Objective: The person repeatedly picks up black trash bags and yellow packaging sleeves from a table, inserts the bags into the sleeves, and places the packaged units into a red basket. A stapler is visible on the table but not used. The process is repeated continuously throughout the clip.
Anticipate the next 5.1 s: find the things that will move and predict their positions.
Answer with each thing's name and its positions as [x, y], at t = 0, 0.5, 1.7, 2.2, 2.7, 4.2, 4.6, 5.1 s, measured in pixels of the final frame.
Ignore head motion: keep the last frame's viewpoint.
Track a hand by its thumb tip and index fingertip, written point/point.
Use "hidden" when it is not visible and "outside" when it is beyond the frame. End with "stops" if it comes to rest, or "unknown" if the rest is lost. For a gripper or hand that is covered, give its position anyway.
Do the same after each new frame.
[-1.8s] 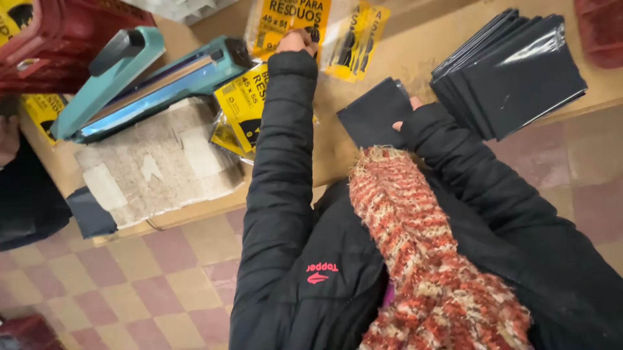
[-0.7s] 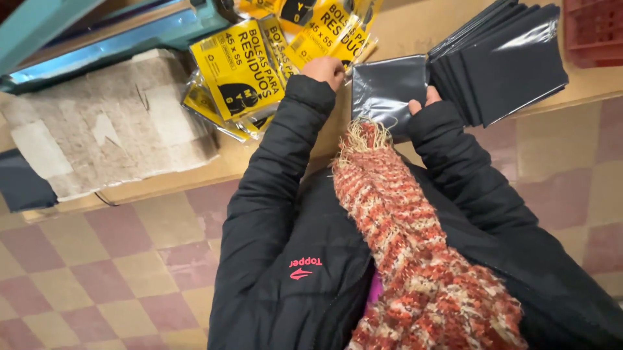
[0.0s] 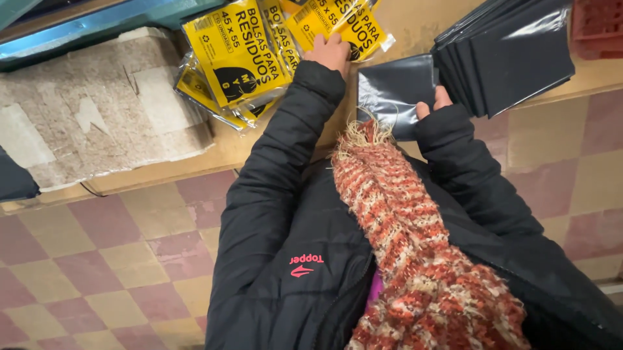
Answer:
yellow printed packaging sleeve: [339, 27] [340, 30] [330, 45] [326, 53] [333, 60] [331, 72] [336, 65] [343, 67]
folded black trash bags: [395, 95] [370, 94] [353, 105] [343, 109] [343, 116] stops
left hand: [346, 61]/[344, 57] [362, 80]/[357, 54] [333, 99]/[331, 82] [300, 104]/[297, 102] [303, 104]/[302, 99] [307, 116]/[305, 112] [307, 119]/[305, 115] [311, 107]/[310, 106]
right hand: [417, 106]/[422, 88] [386, 105]/[394, 81] [371, 93]/[375, 73] [367, 72]/[366, 74] [368, 82]/[370, 84] [369, 83]/[369, 84] [374, 92]/[374, 95] [373, 104]/[374, 104]

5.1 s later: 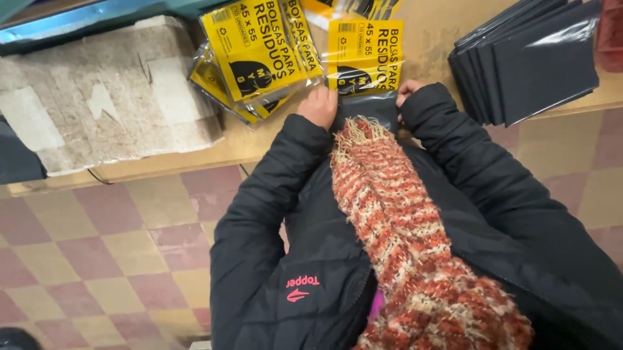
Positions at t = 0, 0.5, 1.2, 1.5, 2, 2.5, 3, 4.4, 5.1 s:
yellow printed packaging sleeve: [365, 58] [365, 61] [365, 61] [360, 74] [358, 66] [292, 43] [327, 41] [299, 62] [308, 70]
folded black trash bags: [367, 109] [366, 108] [366, 108] [364, 104] [359, 78] [292, 43] [327, 41] hidden hidden
stack of filled yellow packs: [253, 56] [253, 56] [253, 56] [253, 56] [253, 56] [253, 56] [253, 56] [299, 58] [306, 62]
left hand: [330, 101]/[329, 99] [321, 103]/[320, 100] [331, 99]/[333, 101] [335, 118]/[331, 121] [318, 108]/[303, 114] [323, 79]/[291, 63] [289, 50]/[274, 48] [280, 26]/[268, 12] [302, 44]/[298, 12]
right hand: [397, 97]/[397, 97] [398, 98]/[399, 99] [398, 99]/[397, 100] [398, 106]/[397, 107] [410, 55]/[410, 57] [365, 37]/[367, 37] [336, 88]/[348, 53] [284, 98]/[276, 119] [299, 100]/[290, 120]

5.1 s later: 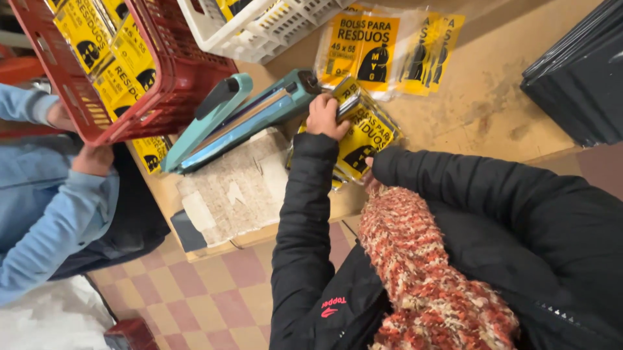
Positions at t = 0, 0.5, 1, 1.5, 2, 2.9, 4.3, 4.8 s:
stack of filled yellow packs: [356, 134] [355, 140] [357, 145] [346, 150] [345, 141] [377, 144] hidden hidden
left hand: [347, 124]/[337, 105] [347, 136]/[337, 115] [340, 136]/[324, 114] [335, 142]/[325, 122] [332, 156]/[321, 142] [350, 140]/[349, 120] [310, 183]/[324, 196] [410, 149]/[408, 164]
right hand: [365, 162]/[363, 180] [368, 162]/[368, 182] [365, 172]/[368, 187] [358, 174]/[361, 188] [375, 150]/[386, 118] [389, 92]/[371, 84] [438, 67]/[437, 33] [579, 89]/[583, 63]

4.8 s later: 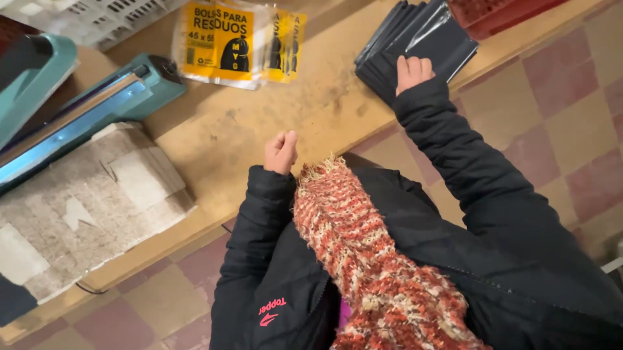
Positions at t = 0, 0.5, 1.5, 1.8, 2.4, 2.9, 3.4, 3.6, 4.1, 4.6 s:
folded black trash bags: [435, 47] [316, 108] [316, 116] [320, 107] [293, 134] [289, 142] [287, 143] [292, 143] [293, 146] [271, 143]
yellow printed packaging sleeve: [219, 41] [219, 41] [206, 61] [220, 95] [223, 115] [216, 124] [231, 124] [240, 124] [245, 128] [246, 140]
left hand: [293, 133]/[292, 148] [298, 110]/[295, 104] [214, 71]/[212, 73] [249, 113]/[247, 115] [276, 122]/[259, 110] [265, 115]/[262, 113] [253, 162]/[238, 162] [255, 160]/[254, 157] [264, 168]/[263, 169] [239, 179]/[240, 181]
right hand: [404, 76]/[404, 56] [322, 144]/[309, 130] [330, 100]/[331, 87] [338, 95]/[328, 86] [302, 123]/[293, 105] [302, 128]/[282, 112] [290, 95]/[288, 96] [287, 103]/[288, 103] [300, 111]/[302, 113] [291, 99]/[294, 104]

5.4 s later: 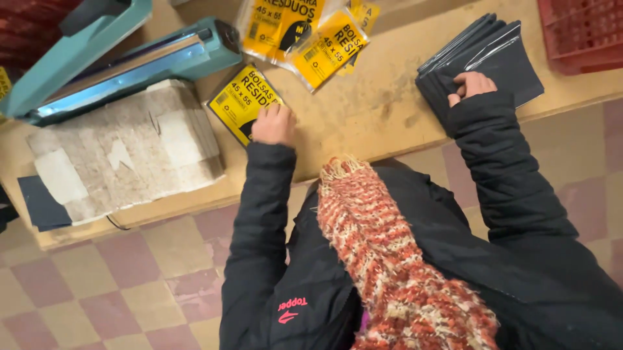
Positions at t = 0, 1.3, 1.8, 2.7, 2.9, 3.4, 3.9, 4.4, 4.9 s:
folded black trash bags: [494, 70] [368, 115] [366, 118] [385, 104] [387, 107] [382, 110] [386, 112] [367, 110] [354, 112]
yellow printed packaging sleeve: [329, 49] [299, 34] [297, 18] [324, 46] [330, 60] [332, 60] [327, 61] [330, 62] [329, 68]
left hand: [290, 112]/[286, 111] [276, 41]/[271, 32] [322, 54]/[312, 42] [332, 81]/[330, 79] [342, 90]/[339, 89] [347, 93]/[345, 84] [342, 90]/[338, 84] [353, 97]/[345, 81] [348, 92]/[349, 81]
right hand: [454, 96]/[460, 83] [381, 121]/[385, 92] [381, 124]/[399, 103] [407, 106]/[406, 90] [407, 110]/[406, 93] [403, 111]/[411, 96] [410, 111]/[414, 93] [383, 110]/[390, 91] [361, 114]/[362, 90]

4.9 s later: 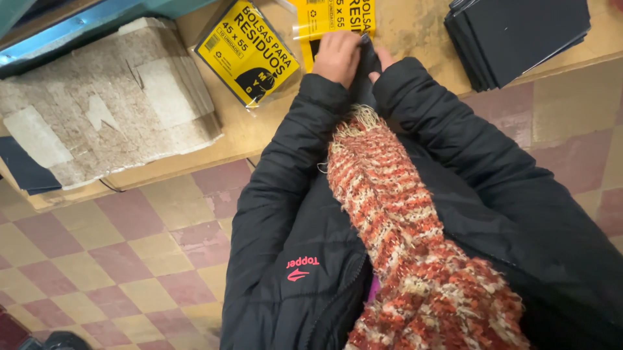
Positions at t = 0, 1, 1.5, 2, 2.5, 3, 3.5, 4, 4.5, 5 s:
folded black trash bags: [363, 73] [386, 73] [378, 72] [378, 86] [353, 91] [375, 95] [346, 69] [331, 98] hidden hidden
yellow printed packaging sleeve: [336, 21] [355, 20] [343, 21] [337, 30] [331, 33] [354, 51] [333, 36] [338, 83] [256, 23] [240, 41]
left hand: [358, 49]/[358, 36] [374, 50]/[375, 37] [375, 46]/[376, 41] [358, 80]/[361, 69] [306, 82]/[307, 81] [323, 100]/[321, 102] [283, 73]/[284, 87] [318, 110]/[290, 108] [252, 72]/[260, 64] [327, 12]/outside
right hand: [371, 75]/[373, 47] [404, 81]/[414, 54] [391, 78]/[392, 42] [390, 59]/[395, 43] [376, 46]/[375, 50] [397, 70]/[397, 75] [390, 32]/[393, 49] [375, 54]/[375, 65] [486, 52]/[501, 32] [468, 56]/[466, 30]

